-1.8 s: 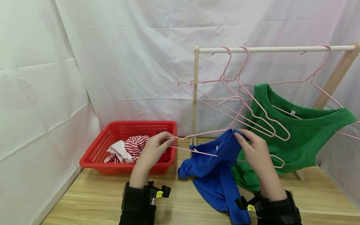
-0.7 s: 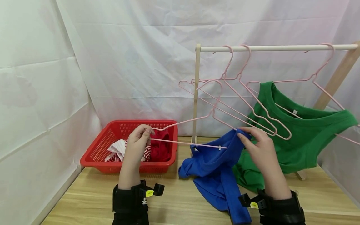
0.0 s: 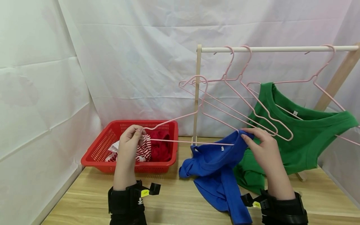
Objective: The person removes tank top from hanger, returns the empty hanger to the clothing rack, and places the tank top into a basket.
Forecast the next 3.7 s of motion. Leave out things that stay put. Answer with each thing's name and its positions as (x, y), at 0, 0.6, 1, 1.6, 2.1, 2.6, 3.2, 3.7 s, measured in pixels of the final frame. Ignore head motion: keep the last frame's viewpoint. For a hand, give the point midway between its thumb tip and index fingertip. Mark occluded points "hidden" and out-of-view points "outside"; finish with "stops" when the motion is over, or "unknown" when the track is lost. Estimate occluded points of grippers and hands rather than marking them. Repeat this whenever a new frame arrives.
blue top: (218, 167) (219, 167) (219, 165) (222, 174) stops
pink wire hanger: (200, 108) (188, 107) (178, 100) (186, 112) (191, 112) (193, 107) (198, 105) (210, 108)
left hand: (142, 130) (132, 130) (126, 128) (130, 130) (132, 130) (130, 125) (131, 118) (140, 118)
right hand: (243, 132) (249, 132) (249, 133) (241, 139) (232, 146) (237, 148) (241, 144) (255, 144)

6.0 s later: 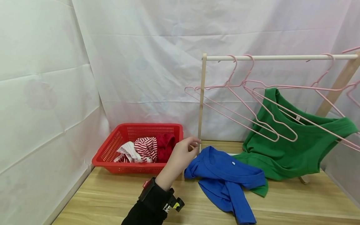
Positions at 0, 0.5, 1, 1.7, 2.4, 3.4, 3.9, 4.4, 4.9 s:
pink wire hanger: hidden hidden hidden (269, 82) (259, 84) stops
left hand: (200, 147) (203, 147) (206, 147) (206, 149) (206, 151) (204, 148) (204, 149) (209, 161) (209, 175)

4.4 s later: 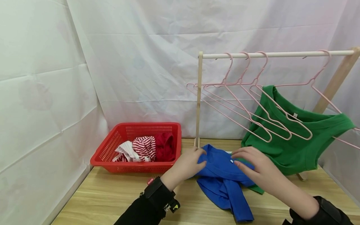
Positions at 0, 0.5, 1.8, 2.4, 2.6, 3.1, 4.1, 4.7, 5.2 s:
blue top: (223, 177) (222, 177) (224, 183) (223, 180) (218, 178) (207, 174) (218, 181) (217, 181) (214, 182)
left hand: (207, 160) (208, 173) (207, 188) (205, 169) (203, 160) (196, 143) (220, 187) (215, 192) (211, 180)
right hand: (234, 162) (225, 174) (229, 183) (234, 177) (235, 174) (235, 167) (231, 170) (231, 172) (232, 168)

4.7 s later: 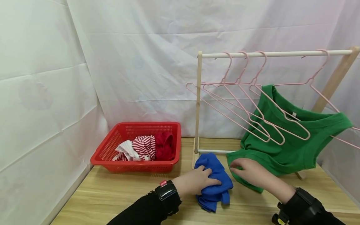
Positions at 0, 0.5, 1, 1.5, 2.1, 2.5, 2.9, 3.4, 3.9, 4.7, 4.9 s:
blue top: (217, 179) (213, 181) (208, 168) (191, 146) (160, 129) (143, 126) (123, 123) (117, 129) (124, 137) (126, 141) (124, 142)
left hand: (214, 190) (211, 178) (200, 157) (183, 140) (148, 125) (128, 122) (106, 119) (104, 124) (115, 132) (118, 141) (115, 147)
right hand: (230, 171) (231, 167) (230, 161) (223, 154) (217, 152) (211, 153) (208, 155) (207, 158) (207, 160) (205, 164) (205, 165)

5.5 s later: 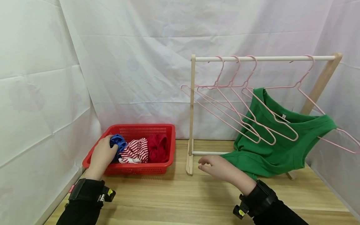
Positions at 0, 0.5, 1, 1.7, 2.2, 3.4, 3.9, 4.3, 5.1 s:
blue top: (119, 144) (119, 138) (110, 148) stops
left hand: (112, 141) (122, 136) (137, 132) (166, 131) (183, 136) (205, 140) (212, 141) (214, 143) (211, 144)
right hand: (198, 166) (200, 162) (205, 158) (218, 155) (232, 149) (291, 121) (314, 114) (332, 115) (335, 122)

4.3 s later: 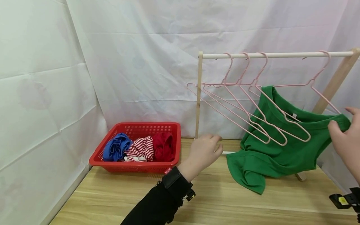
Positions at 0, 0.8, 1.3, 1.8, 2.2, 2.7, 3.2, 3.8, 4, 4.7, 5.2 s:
green tank top: (282, 141) (282, 141) (281, 138) (280, 136) (280, 140) (277, 147) (272, 151) (265, 156) (262, 158) (255, 167) (251, 169)
pink wire hanger: (312, 81) (311, 81) (312, 78) (312, 74) (315, 83) (306, 96) (295, 102) (276, 114) (269, 119) (254, 130) (247, 136)
left hand: (221, 143) (218, 144) (216, 143) (214, 141) (211, 142) (207, 143) (202, 145) (197, 144) (197, 144) (203, 143) (209, 147)
right hand: (349, 114) (351, 123) (349, 121) (348, 119) (350, 127) (337, 137) (322, 144) (302, 150) (298, 153) (291, 162) (284, 165)

